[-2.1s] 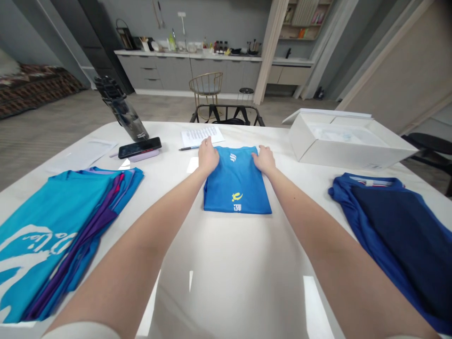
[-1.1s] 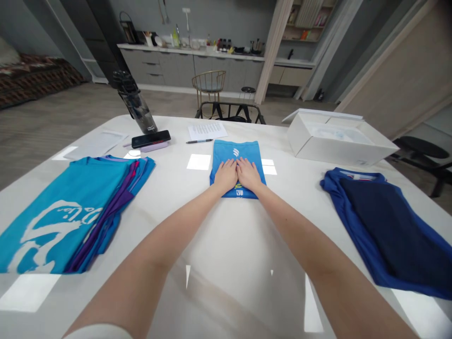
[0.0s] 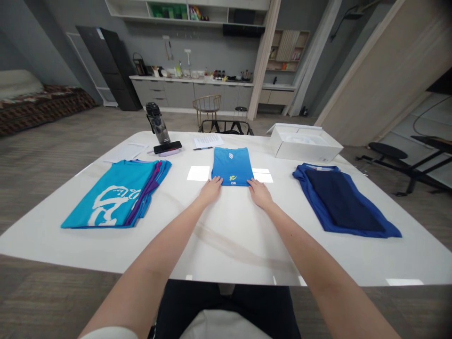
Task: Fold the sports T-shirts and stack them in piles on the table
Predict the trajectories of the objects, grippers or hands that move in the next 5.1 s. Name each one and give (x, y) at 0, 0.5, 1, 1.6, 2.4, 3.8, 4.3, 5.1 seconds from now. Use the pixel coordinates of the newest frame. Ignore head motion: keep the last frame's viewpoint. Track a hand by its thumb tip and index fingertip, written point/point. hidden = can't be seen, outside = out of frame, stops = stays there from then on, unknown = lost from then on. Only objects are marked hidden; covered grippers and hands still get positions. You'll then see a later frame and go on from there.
blue T-shirt with white and yellow logos: (232, 166) (234, 171) (232, 208) (232, 214) (234, 213) (377, 243) (343, 204) (344, 200)
left hand: (220, 186)/(223, 179) (213, 191)/(219, 191) (199, 249)/(213, 247) (219, 186)/(219, 178) (222, 184)/(220, 179) (351, 194)/(351, 196) (317, 169)/(313, 158) (282, 196)/(283, 199)
right hand: (249, 186)/(248, 180) (256, 193)/(250, 192) (265, 251)/(256, 252) (250, 191)/(254, 179) (254, 182)/(250, 176) (425, 203)/(413, 202) (350, 170)/(356, 166) (293, 198)/(289, 195)

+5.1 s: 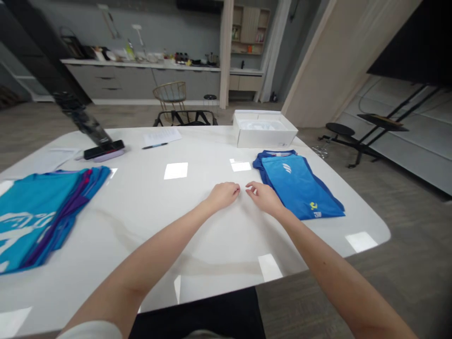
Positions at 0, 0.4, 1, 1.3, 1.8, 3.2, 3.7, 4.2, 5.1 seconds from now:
turquoise T-shirt with white print: (32, 212) (32, 212) (49, 218) (50, 218) (90, 188) (185, 197) (191, 196) (202, 204) (177, 207)
left hand: (237, 190)/(239, 193) (122, 200)/(130, 201) outside/(1, 227) outside (125, 186)/(124, 174) (172, 227)/(185, 215) (187, 204)/(182, 192) (207, 191)/(207, 177) (135, 182)/(140, 179)
right hand: (248, 190)/(245, 188) (141, 204)/(141, 206) (29, 212)/(38, 210) (35, 209)/(46, 208) (142, 179)/(144, 182) (190, 226)/(193, 227) (195, 189)/(200, 188) (204, 185)/(207, 184) (168, 207)/(174, 209)

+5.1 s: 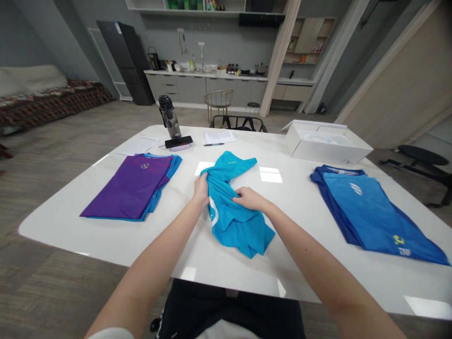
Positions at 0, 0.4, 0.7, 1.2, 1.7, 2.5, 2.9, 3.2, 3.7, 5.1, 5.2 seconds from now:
turquoise T-shirt with white print: (230, 202) (229, 205) (234, 206) (246, 207) (243, 210) (245, 206) (247, 206) (245, 209) (249, 203) (250, 198) (251, 198)
left hand: (208, 172)/(211, 171) (221, 184)/(225, 173) (229, 181)/(229, 174) (241, 166)/(245, 168) (240, 177)/(241, 173) (194, 153)/(193, 154) (212, 162)/(215, 158) (227, 175)/(222, 168) (225, 172)/(214, 163) (243, 165)/(240, 166) (243, 167)/(239, 164)
right hand: (232, 200)/(237, 204) (220, 217)/(228, 225) (238, 199)/(240, 205) (260, 177)/(262, 174) (249, 189)/(245, 189) (266, 179)/(267, 183) (250, 172)/(251, 171) (231, 173)/(233, 172) (299, 168)/(300, 170) (252, 165)/(252, 166) (254, 168)/(254, 165)

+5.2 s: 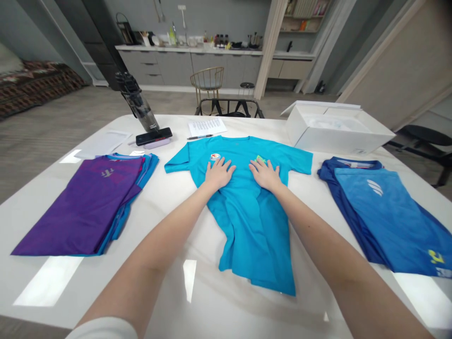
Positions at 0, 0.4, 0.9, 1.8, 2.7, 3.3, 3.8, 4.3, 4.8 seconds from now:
turquoise T-shirt with white print: (247, 201) (247, 200) (245, 200) (242, 217) (243, 213) (248, 207) (253, 206) (236, 206) (229, 209)
left hand: (235, 166)/(231, 162) (229, 176)/(233, 168) (232, 245)/(233, 240) (191, 287)/(184, 287) (239, 168)/(235, 157) (264, 145)/(264, 142) (261, 144)/(262, 142) unknown
right hand: (249, 166)/(250, 162) (252, 176)/(252, 165) (268, 244)/(263, 238) (295, 300)/(299, 303) (249, 166)/(251, 158) (308, 154)/(304, 155) (308, 150)/(308, 152) (243, 134)/(242, 136) (259, 145)/(259, 145)

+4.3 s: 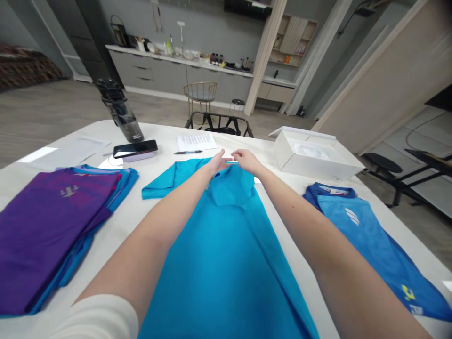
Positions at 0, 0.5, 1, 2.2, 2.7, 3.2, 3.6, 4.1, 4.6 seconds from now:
turquoise T-shirt with white print: (222, 235) (215, 235) (212, 233) (214, 251) (216, 280) (208, 277) (208, 274) (211, 288) (212, 291)
right hand: (233, 156)/(232, 158) (248, 167)/(248, 166) (241, 166)/(242, 160) outside/(293, 324) outside outside outside outside outside

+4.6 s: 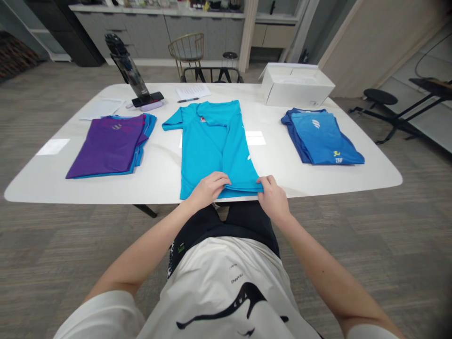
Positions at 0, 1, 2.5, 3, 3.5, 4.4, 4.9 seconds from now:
turquoise T-shirt with white print: (215, 146) (216, 147) (210, 141) (223, 149) stops
left hand: (224, 184)/(232, 186) (215, 164)/(217, 162) (180, 78)/(180, 85) (219, 110)/(220, 109) (229, 109)/(229, 110) (218, 117)/(219, 113) (211, 151)/(208, 151)
right hand: (262, 190)/(256, 183) (226, 156)/(225, 156) (194, 99)/(193, 99) (229, 101)/(233, 110) (233, 100)/(233, 100) (228, 110)/(228, 109) (215, 143)/(211, 144)

